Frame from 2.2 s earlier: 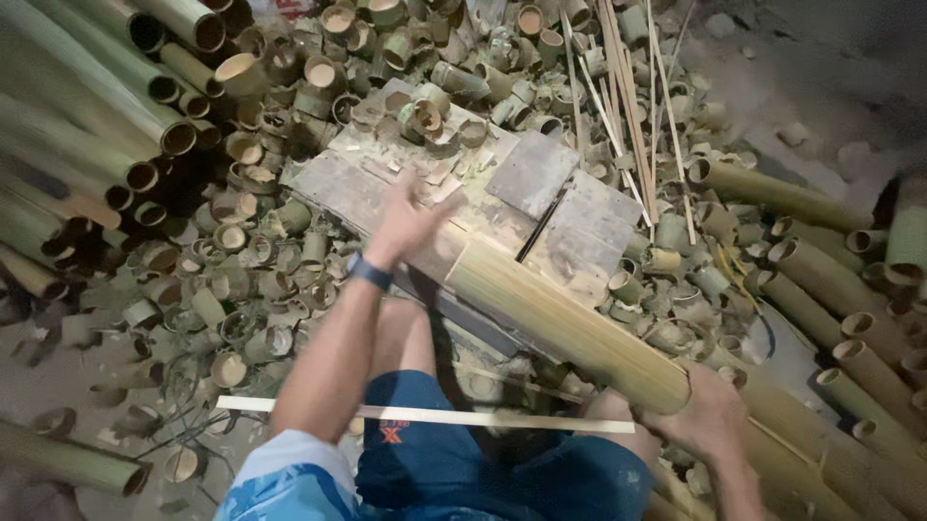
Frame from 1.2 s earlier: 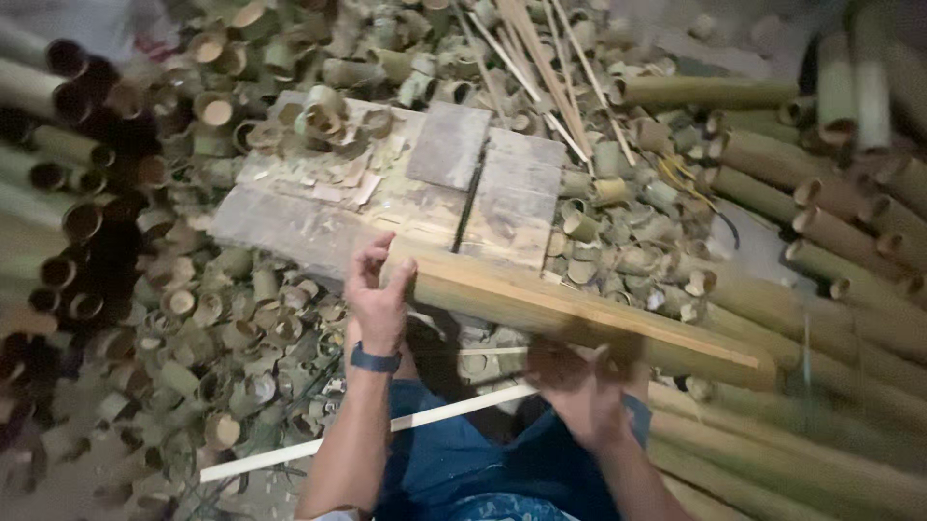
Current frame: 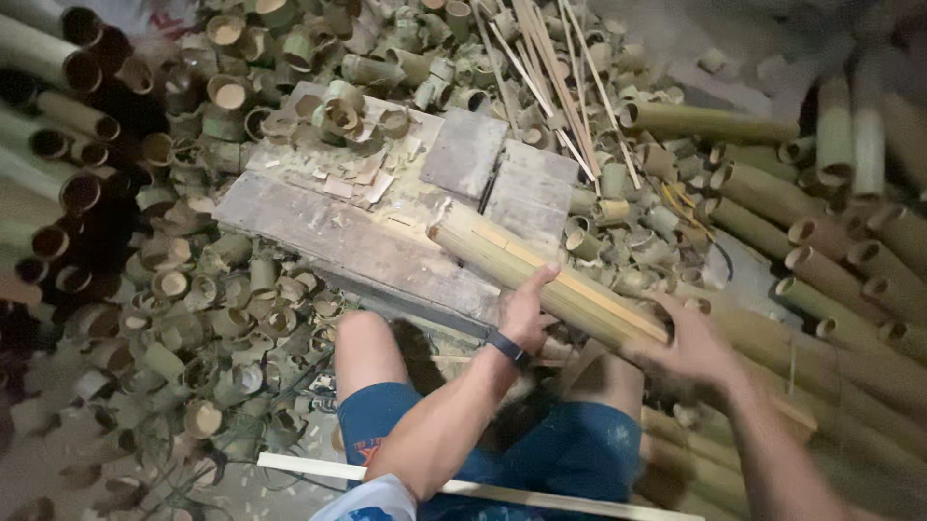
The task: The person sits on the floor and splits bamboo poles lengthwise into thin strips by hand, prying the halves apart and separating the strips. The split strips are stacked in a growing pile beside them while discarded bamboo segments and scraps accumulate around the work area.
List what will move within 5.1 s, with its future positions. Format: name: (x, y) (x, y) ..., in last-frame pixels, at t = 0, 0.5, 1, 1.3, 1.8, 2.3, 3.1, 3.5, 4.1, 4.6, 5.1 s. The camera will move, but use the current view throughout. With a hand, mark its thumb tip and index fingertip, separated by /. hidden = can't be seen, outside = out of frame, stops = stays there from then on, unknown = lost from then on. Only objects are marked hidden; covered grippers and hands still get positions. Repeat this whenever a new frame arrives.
yellowish bamboo pole: (616, 318) (632, 306) (632, 292) (641, 286) (645, 282) (648, 282) (697, 431) outside outside hidden hidden
thin tan bamboo measuring strip: (637, 318) (639, 283) (636, 270) (641, 264) hidden hidden (710, 420) outside outside outside (720, 442)
short jagged bamboo offcut: hidden hidden hidden hidden hidden hidden (555, 274) (681, 369) hidden hidden hidden
left hand: (554, 268)/(547, 268) (567, 313)/(564, 276) (555, 276)/(571, 244) (567, 261)/(573, 240) (576, 254)/(584, 229) (567, 288)/(575, 238) (577, 291)/(531, 250) (678, 394)/(693, 341) (551, 357)/(556, 323) (587, 405)/(594, 373) (594, 412)/(598, 389)
right hand: (625, 358)/(639, 299) (657, 348)/(671, 307) (664, 339)/(667, 283) (674, 331)/(679, 288) (674, 330)/(690, 282) (671, 322)/(684, 278) (701, 481)/(739, 445) outside outside outside (681, 416)/(678, 442)

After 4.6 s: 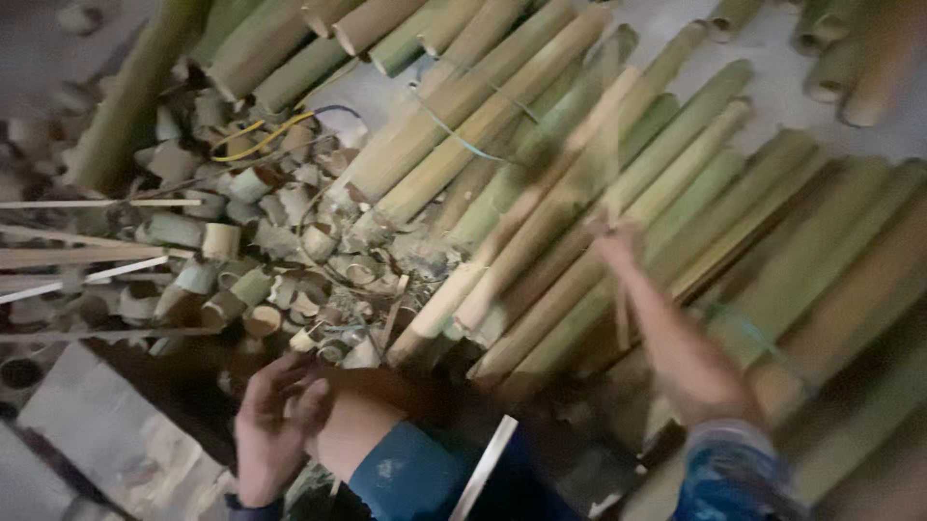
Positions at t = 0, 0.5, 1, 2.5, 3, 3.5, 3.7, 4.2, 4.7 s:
thin tan bamboo measuring strip: (614, 210) (470, 189) (487, 217) (356, 292) (297, 403) (256, 429) (284, 369) (214, 272) (203, 235)
bamboo pole with orange end: hidden hidden hidden (429, 221) (325, 348) (285, 408) (294, 377) (224, 299) (213, 263)
left hand: (318, 393)/(295, 362) (325, 391)/(307, 371) (384, 330)/(375, 309) (414, 316)/(443, 307) outside outside outside (236, 380)/(135, 371) (187, 353)/(128, 330)
right hand: (582, 207)/(595, 219) (432, 221)/(463, 229) (441, 229)/(466, 234) (438, 363)/(447, 303) (348, 363)/(321, 363) (293, 409)/(242, 403) (328, 338)/(298, 323) (278, 290)/(231, 264) (270, 269)/(218, 223)

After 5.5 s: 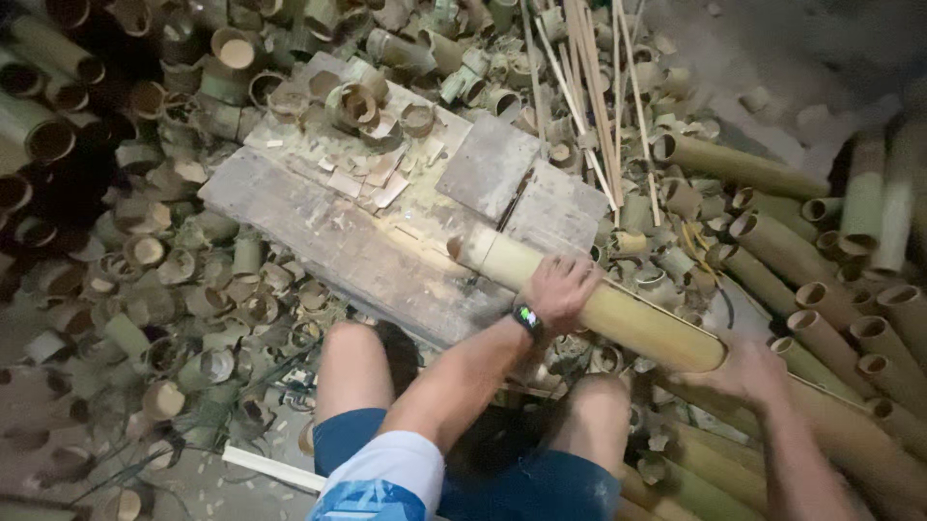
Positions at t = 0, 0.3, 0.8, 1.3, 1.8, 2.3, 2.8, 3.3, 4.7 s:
thin tan bamboo measuring strip: (692, 326) (698, 334) (670, 411) (613, 358) (592, 371) (627, 350) (635, 342) (642, 335) (670, 315)
bamboo pole with orange end: (681, 344) (700, 359) (660, 434) (621, 409) (605, 399) (650, 393) (645, 332) (640, 364) (669, 343)
left hand: (592, 298)/(602, 268) (598, 325)/(605, 267) (476, 216)/(464, 196) (451, 291)/(445, 239) (432, 267)/(421, 256) (476, 300)/(462, 279) (629, 326)/(617, 286) (579, 343)/(566, 333) (583, 315)/(605, 273)
right hand: (675, 381)/(694, 334) (686, 392)/(706, 346) (656, 470)/(670, 427) (604, 427)/(640, 387) (608, 403)/(618, 380) (668, 387)/(652, 367) (672, 411)/(679, 342) (667, 408)/(682, 377) (678, 384)/(699, 339)

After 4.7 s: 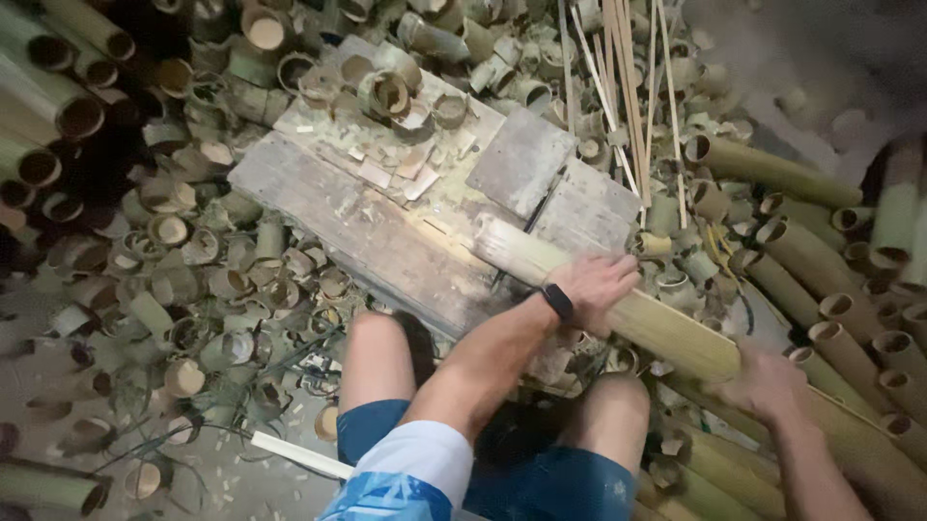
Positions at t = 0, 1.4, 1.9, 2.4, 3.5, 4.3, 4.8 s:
thin tan bamboo measuring strip: (695, 323) hidden hidden hidden (725, 464) outside (638, 511)
bamboo pole with orange end: (695, 352) outside outside outside hidden hidden hidden
green bamboo pole: hidden (754, 476) (754, 476) (754, 476) (791, 491) outside (621, 507)
short pale bamboo offcut: hidden (608, 432) (601, 325) (665, 311) stops
left hand: (608, 319)/(634, 277) outside/(716, 510) (654, 438)/(666, 385) (608, 431)/(612, 403) (620, 442)/(614, 417) (467, 475)/(528, 427) (420, 414)/(434, 399)
right hand: (700, 393)/(724, 349) outside outside outside (702, 445)/(685, 436) outside outside/(664, 515)

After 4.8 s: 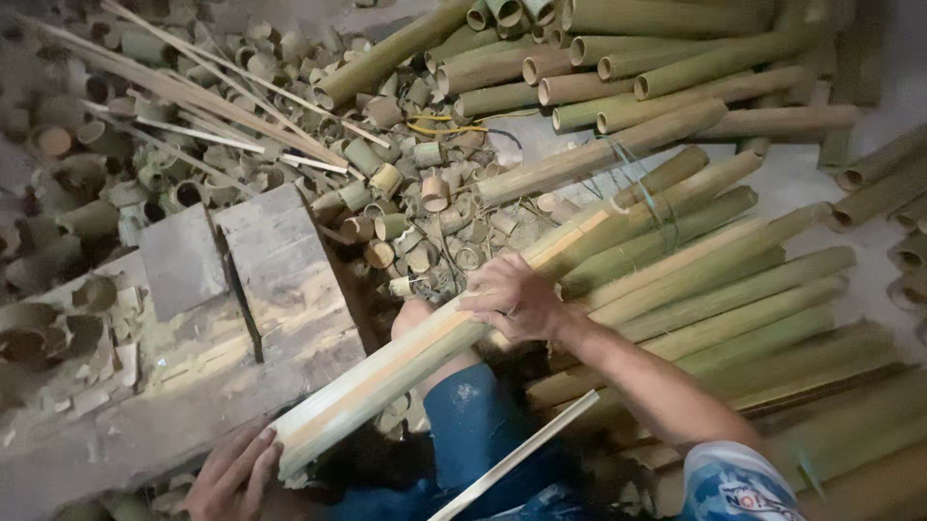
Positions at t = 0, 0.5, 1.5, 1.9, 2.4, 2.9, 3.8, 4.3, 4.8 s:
thin tan bamboo measuring strip: (452, 321) (437, 269) (413, 187) (409, 180) (409, 177) (430, 178) (348, 302) (377, 288) (362, 265)
green bamboo pole: (456, 330) (449, 246) (423, 207) (427, 195) (427, 190) (433, 198) (381, 298) (403, 279) (573, 118)
short bamboo offcut with closed node: hidden hidden hidden hidden hidden (128, 315) (128, 315) (128, 315) (161, 312)
left hand: (276, 450)/(270, 431) (367, 319)/(332, 277) (348, 261)/(324, 234) (346, 254)/(324, 222) (351, 267)/(323, 224) (352, 254)/(306, 210) (189, 387)/(163, 396) (219, 352)/(178, 367) (155, 308)/(115, 280)
right hand: (479, 325)/(462, 304) (485, 256)/(459, 224) (446, 227)/(436, 183) (435, 225)/(434, 184) (437, 222)/(434, 187) (452, 221)/(432, 180) (390, 301)/(381, 283) (419, 255)/(415, 256) (594, 128)/(557, 109)

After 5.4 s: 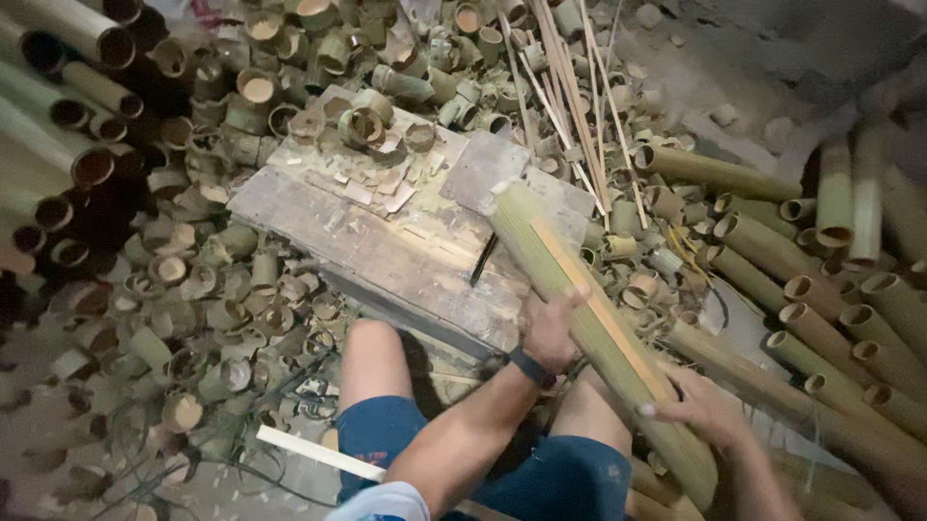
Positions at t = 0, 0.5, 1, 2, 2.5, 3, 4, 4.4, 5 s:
thin tan bamboo measuring strip: (601, 311) (637, 325) hidden hidden hidden (668, 309) (745, 428) (736, 407) (672, 322)
green bamboo pole: (616, 340) (633, 345) (639, 332) (654, 329) (659, 328) (655, 322) (746, 457) (730, 430) (660, 334)
left hand: (580, 297)/(570, 281) (558, 337)/(558, 318) (569, 327)/(580, 281) (570, 314)/(586, 275) (569, 314)/(583, 276) (572, 313)/(582, 261) (605, 393)/(625, 328) (570, 358)/(598, 320) (560, 312)/(568, 263)
right hand: (641, 415)/(645, 369) (661, 379)/(665, 349) (658, 374)/(672, 335) (669, 369)/(687, 333) (672, 371)/(685, 325) (670, 367)/(688, 330) (732, 494)/(780, 463) (722, 461)/(768, 418) (654, 363)/(687, 328)

